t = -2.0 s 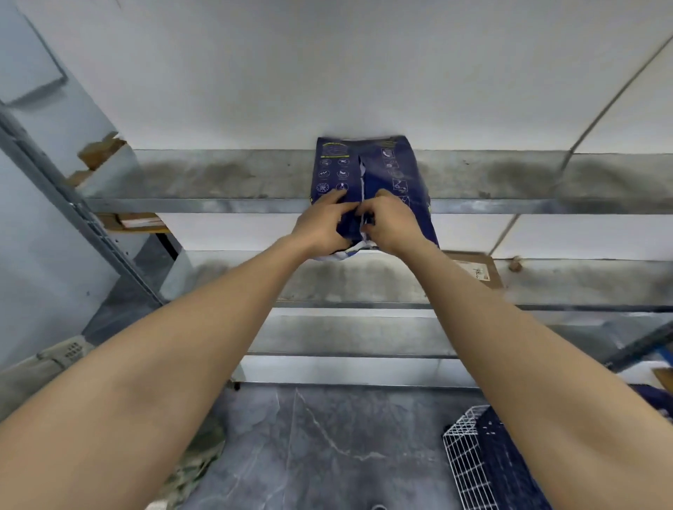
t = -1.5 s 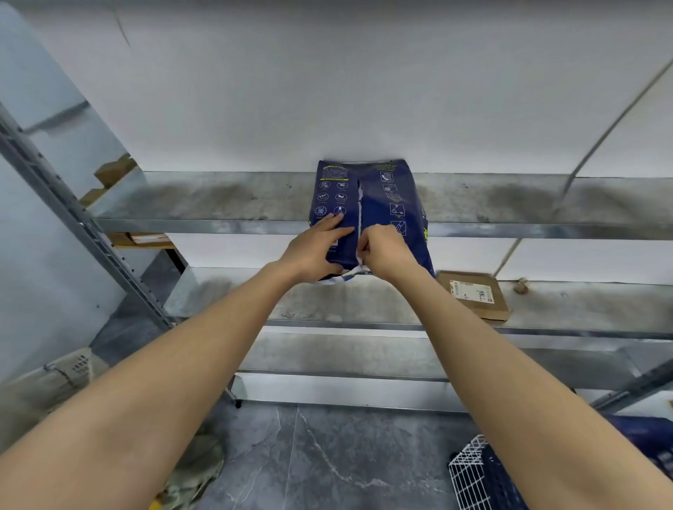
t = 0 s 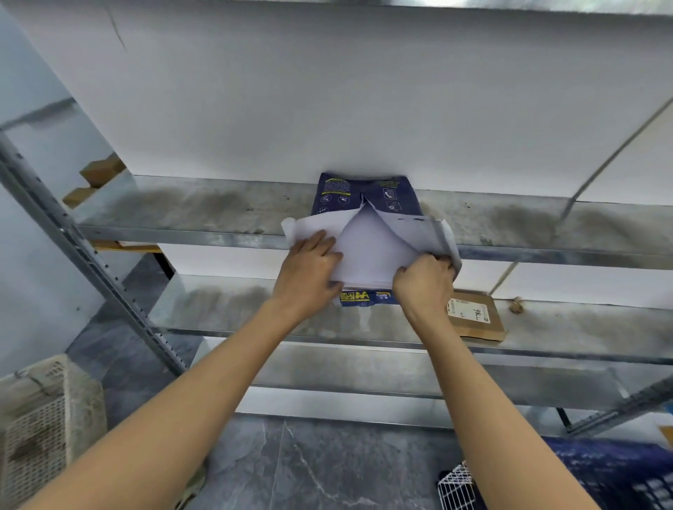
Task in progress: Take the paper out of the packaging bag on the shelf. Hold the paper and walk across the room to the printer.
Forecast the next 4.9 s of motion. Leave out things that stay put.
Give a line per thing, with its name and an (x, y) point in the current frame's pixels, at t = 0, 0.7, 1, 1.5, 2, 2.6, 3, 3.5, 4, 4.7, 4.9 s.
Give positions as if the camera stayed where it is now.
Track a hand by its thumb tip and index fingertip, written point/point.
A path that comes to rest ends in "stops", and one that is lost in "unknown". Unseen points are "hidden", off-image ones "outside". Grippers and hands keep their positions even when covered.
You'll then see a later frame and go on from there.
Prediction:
dark blue paper packaging bag: (368, 223) (368, 218) (371, 219) (368, 238) (368, 238) hidden hidden hidden hidden hidden hidden
stack of white printer paper: (368, 256) (371, 251) (372, 264) (371, 345) (313, 407) outside hidden hidden hidden hidden hidden
left hand: (336, 287)/(333, 263) (336, 268)/(336, 260) (340, 291)/(340, 285) (323, 333)/(304, 316) (263, 429)/(249, 394) outside unknown
right hand: (409, 271)/(422, 270) (414, 267)/(412, 282) (408, 271)/(412, 285) (412, 370)/(422, 330) (359, 469)/(361, 402) outside unknown

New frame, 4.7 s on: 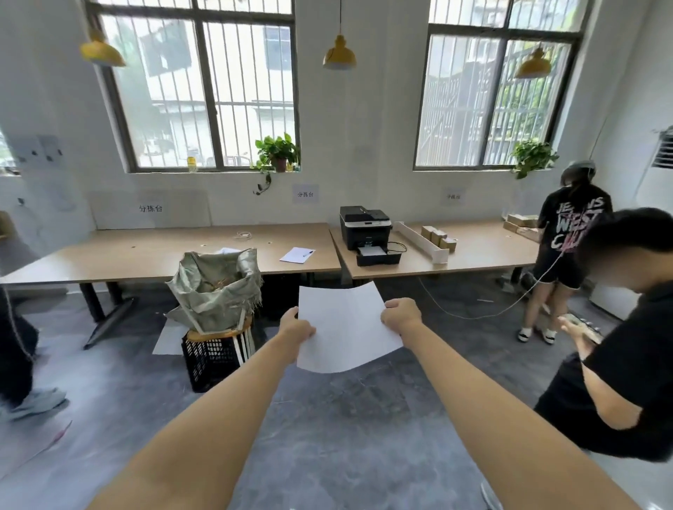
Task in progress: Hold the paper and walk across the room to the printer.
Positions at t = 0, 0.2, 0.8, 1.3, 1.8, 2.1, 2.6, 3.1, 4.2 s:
stack of white printer paper: (345, 327) (355, 301) (357, 264) (347, 235) (353, 221) (344, 213) (332, 205) (324, 204) (325, 241)
left hand: (310, 332)/(312, 317) (322, 306)/(326, 291) (331, 268)/(336, 258) (327, 239)/(330, 232) (338, 227)/(338, 219) (330, 218)/(331, 211) (320, 209)/(321, 203) (318, 206)/(313, 203) (319, 245)/(318, 244)
right hand: (390, 318)/(388, 314) (397, 298)/(389, 301) (388, 260)/(386, 259) (368, 230)/(364, 233) (372, 219)/(371, 220) (361, 212)/(359, 214) (345, 204)/(342, 203) (336, 206)/(334, 203) (334, 244)/(333, 245)

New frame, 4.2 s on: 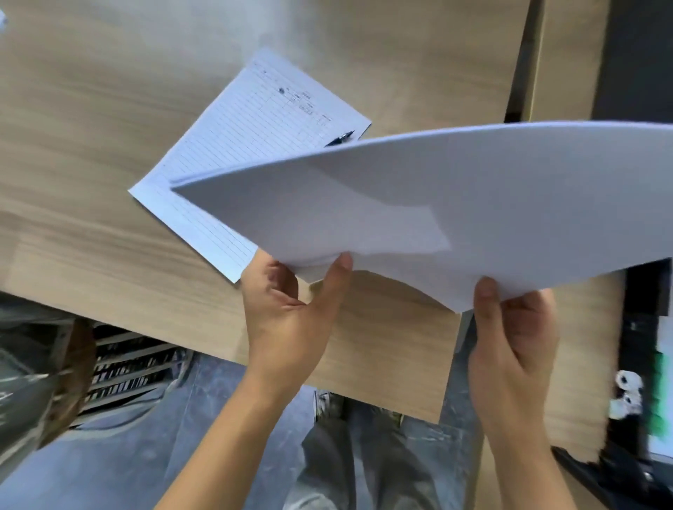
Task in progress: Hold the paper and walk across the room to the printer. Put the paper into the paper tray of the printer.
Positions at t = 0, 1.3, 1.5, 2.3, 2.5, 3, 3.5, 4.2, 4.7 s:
stack of white printer paper: (421, 210) hidden outside outside outside outside outside outside outside
left hand: (345, 258)/(334, 242) outside outside outside outside outside outside outside outside/(623, 466)
right hand: (489, 283)/(477, 272) outside outside outside outside outside outside outside outside

